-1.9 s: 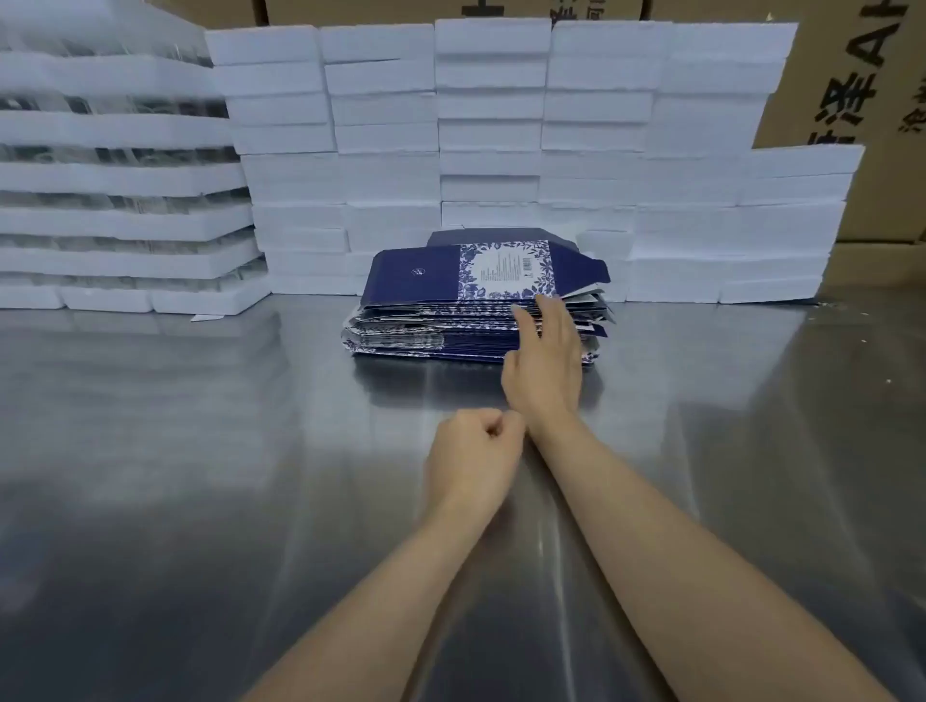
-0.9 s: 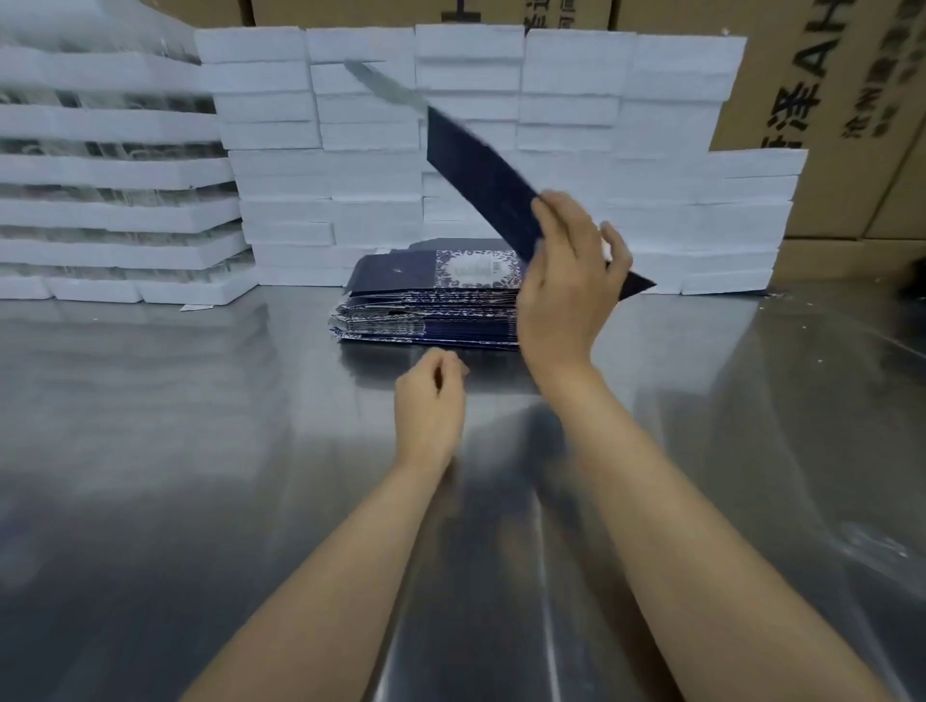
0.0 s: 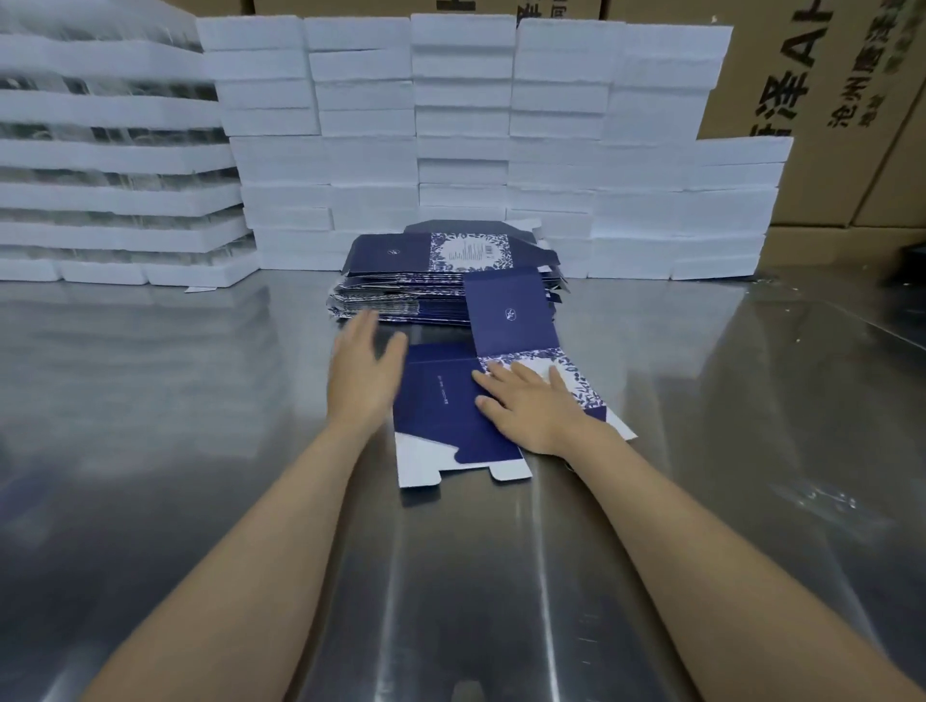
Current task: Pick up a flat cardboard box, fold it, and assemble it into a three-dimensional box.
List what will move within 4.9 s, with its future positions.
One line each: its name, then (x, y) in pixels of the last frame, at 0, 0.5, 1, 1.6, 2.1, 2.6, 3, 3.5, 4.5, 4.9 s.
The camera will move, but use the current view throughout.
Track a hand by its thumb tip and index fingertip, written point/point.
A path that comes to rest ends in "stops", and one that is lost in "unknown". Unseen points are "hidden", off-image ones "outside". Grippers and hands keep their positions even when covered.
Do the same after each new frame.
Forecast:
navy floral cardboard box: (489, 388) (494, 367) (468, 279) (467, 305) (471, 304) (495, 308) (476, 308) (493, 325) (492, 324) (502, 326)
left hand: (395, 328)/(382, 313) (395, 337)/(378, 372) (436, 298)/(436, 296) (406, 309)/(407, 341) (395, 316)/(420, 328) (429, 312)/(438, 301) (435, 319)/(422, 304) (464, 350)/(433, 308) (453, 385)/(473, 313) (481, 392)/(484, 311)
right hand: (480, 395)/(475, 369) (595, 345)/(575, 355) (523, 333)/(523, 295) (569, 316)/(557, 327) (537, 380)/(524, 306) (536, 329)/(552, 296) (550, 322)/(538, 298) (573, 327)/(530, 291) (555, 307)/(552, 301) (536, 311)/(543, 278)

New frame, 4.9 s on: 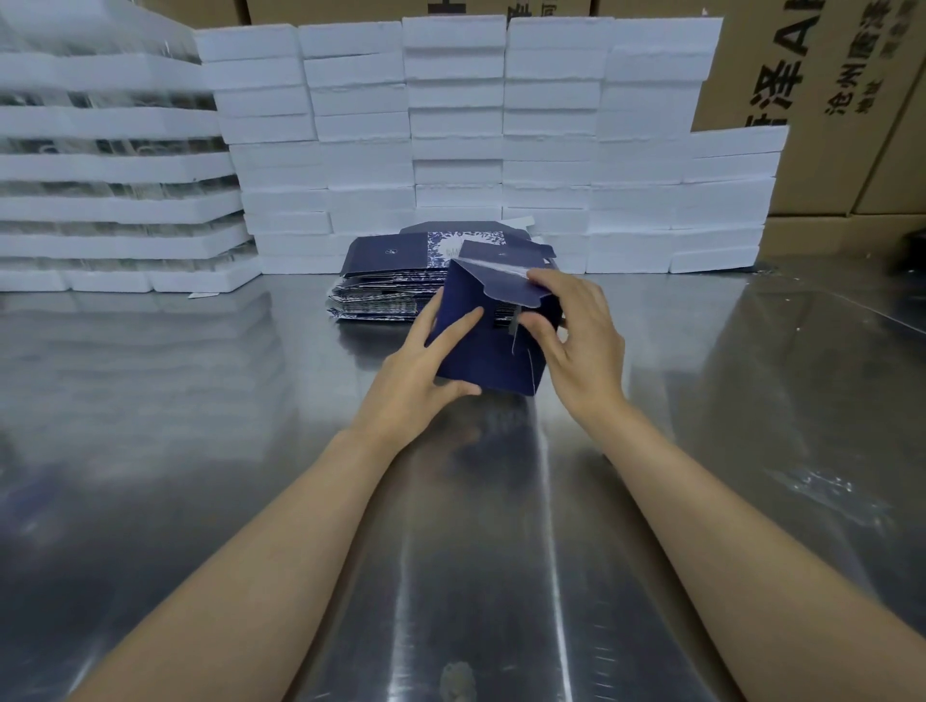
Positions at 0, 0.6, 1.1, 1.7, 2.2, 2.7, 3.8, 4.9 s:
navy floral cardboard box: (492, 318) (497, 318) (516, 319) (514, 251) (497, 317) (490, 309) (480, 326) (475, 289)
left hand: (475, 386)/(476, 305) (483, 385)/(472, 302) (509, 391)/(481, 298) (444, 346)/(449, 271) (449, 353)/(396, 312) (447, 336)/(391, 312) (464, 341)/(439, 304) (433, 336)/(435, 276)
right hand: (526, 302)/(532, 271) (505, 321)/(521, 268) (540, 312)/(554, 258) (565, 313)/(571, 257) (561, 341)/(561, 319) (545, 319)/(541, 301) (550, 300)/(544, 301) (558, 328)/(547, 314)

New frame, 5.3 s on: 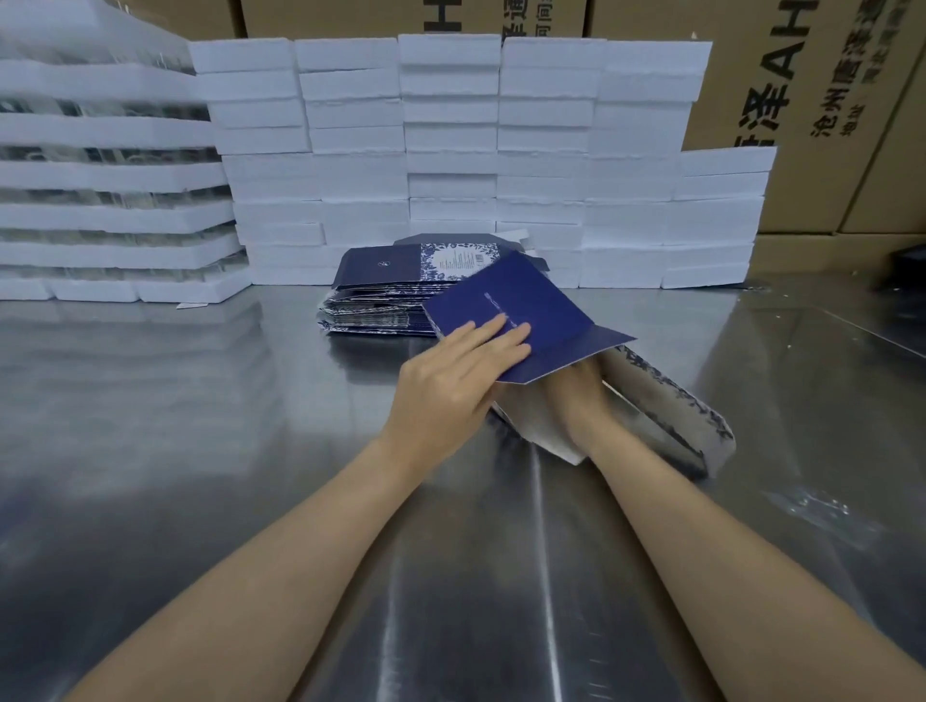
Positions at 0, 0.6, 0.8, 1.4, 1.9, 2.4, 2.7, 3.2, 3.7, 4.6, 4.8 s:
navy floral cardboard box: (521, 340) (517, 317) (487, 316) (499, 393) (508, 399) (516, 386) (504, 383) (506, 384) (506, 384) (503, 383) (493, 371)
left hand: (498, 351)/(516, 335) (452, 325)/(454, 311) (403, 313)/(407, 324) (454, 326)/(457, 287) (452, 326)/(471, 310) (452, 320)/(480, 329) (433, 319)/(477, 310) (436, 320)/(470, 304) (440, 319)/(467, 307) (440, 308)/(470, 304) (423, 317)/(428, 286)
right hand: (562, 345)/(558, 317) (551, 301)/(541, 274) (595, 296)/(606, 220) (574, 295)/(548, 298) (556, 294)/(523, 310) (566, 291)/(537, 280) (551, 307)/(557, 274) (553, 311)/(560, 271) (557, 311)/(562, 265) (548, 302)/(537, 298) (555, 272)/(525, 296)

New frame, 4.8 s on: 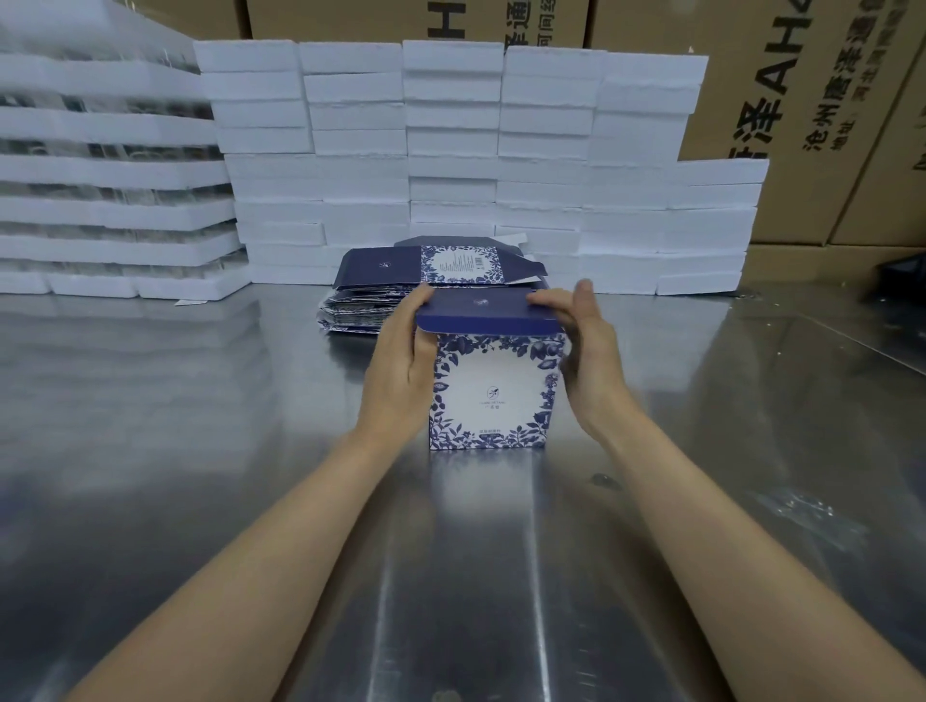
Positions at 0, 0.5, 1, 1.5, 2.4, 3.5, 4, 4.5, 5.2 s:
navy floral cardboard box: (492, 372) (471, 362) (466, 379) (464, 385) (479, 357) (471, 367) (474, 352) (507, 316) (471, 373)
left hand: (425, 319)/(430, 289) (435, 327)/(438, 313) (430, 275)/(430, 284) (464, 296)/(467, 301) (435, 331)/(415, 271) (449, 327)/(452, 330) (446, 355)/(409, 334) (438, 311)/(445, 281) (463, 296)/(451, 316)
right hand: (554, 277)/(525, 300) (514, 321)/(507, 307) (510, 279)/(507, 286) (483, 300)/(491, 301) (518, 328)/(543, 262) (502, 330)/(494, 331) (542, 353)/(562, 325) (557, 306)/(542, 280) (521, 310)/(497, 317)

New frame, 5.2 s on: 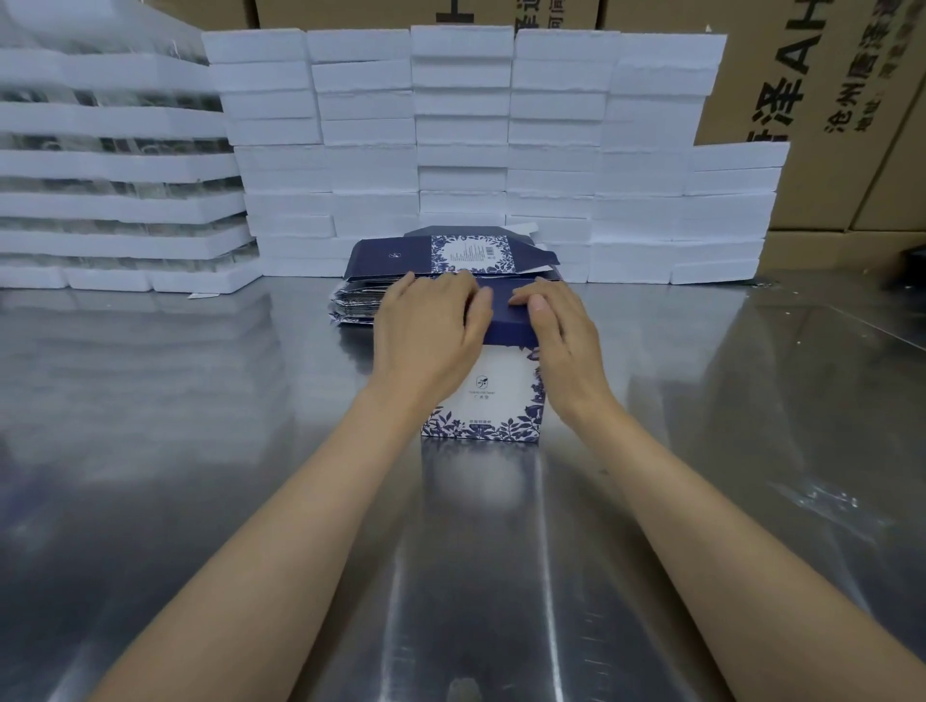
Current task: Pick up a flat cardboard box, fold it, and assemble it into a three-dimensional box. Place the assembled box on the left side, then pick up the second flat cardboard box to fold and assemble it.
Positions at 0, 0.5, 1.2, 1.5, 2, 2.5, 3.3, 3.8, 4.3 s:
navy floral cardboard box: (485, 362) (316, 329) (302, 268) (314, 255) stops
navy floral cardboard box: (451, 255) (451, 255) (451, 255) (451, 255) (451, 255) (442, 252) (455, 223) (505, 318) (494, 401)
left hand: (476, 284)/(463, 305) (384, 324)/(321, 283) (323, 266)/(293, 237) (333, 267)/(346, 313) (379, 289)/(384, 288) (430, 308)/(433, 302) (416, 315)/(409, 282) (425, 317)/(416, 324) (373, 336)/(405, 343)
right hand: (535, 298)/(511, 305) (396, 405)/(374, 330) (467, 329)/(445, 309) (470, 308)/(462, 281) (463, 309)/(461, 272) (466, 305)/(460, 269) (514, 318)/(521, 271) (577, 314)/(599, 249) (484, 401)/(483, 373)

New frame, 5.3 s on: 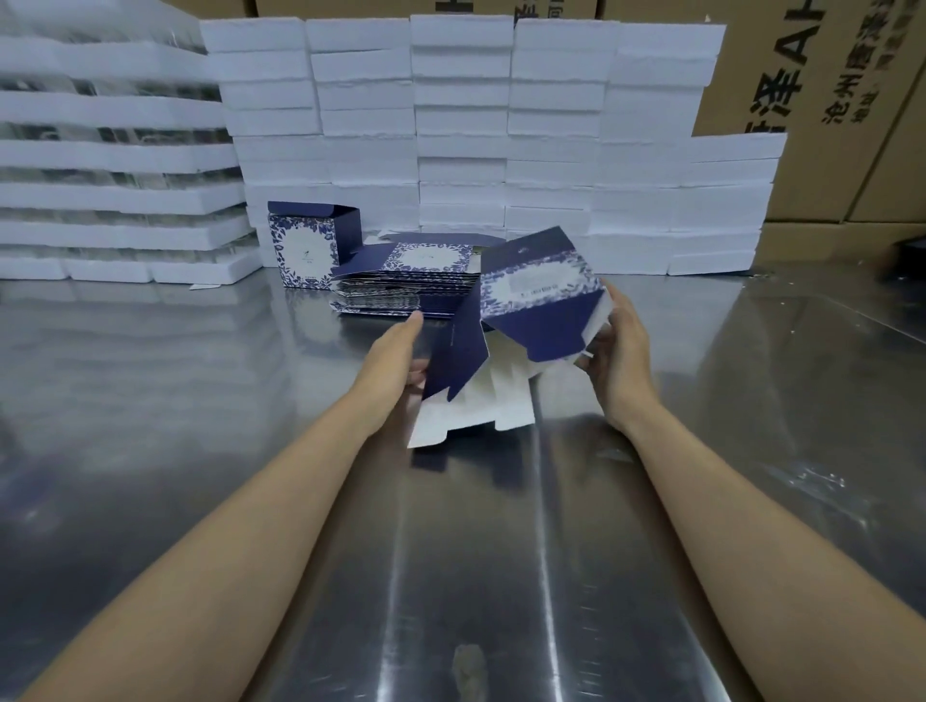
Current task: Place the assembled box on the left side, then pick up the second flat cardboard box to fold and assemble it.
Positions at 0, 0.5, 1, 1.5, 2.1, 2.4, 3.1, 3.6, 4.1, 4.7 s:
navy floral cardboard box: (509, 326) (486, 316) (483, 315) (463, 306) (484, 308) (485, 308) (499, 314) (512, 317) (511, 320) (522, 321)
left hand: (418, 306)/(431, 317) (464, 359)/(447, 304) (406, 308)/(407, 324) (388, 306)/(392, 313) (428, 302)/(425, 300) (431, 325)/(429, 311) (454, 352)/(460, 279) (468, 372)/(475, 293) (478, 373)/(480, 294) (507, 373)/(501, 315)
right hand: (602, 296)/(582, 284) (527, 330)/(522, 322) (556, 316)/(570, 307) (530, 372)/(515, 314) (517, 335)/(549, 311) (520, 334)/(542, 293) (579, 311)/(540, 256) (555, 313)/(563, 258) (523, 326)/(536, 302) (541, 319)/(566, 270)

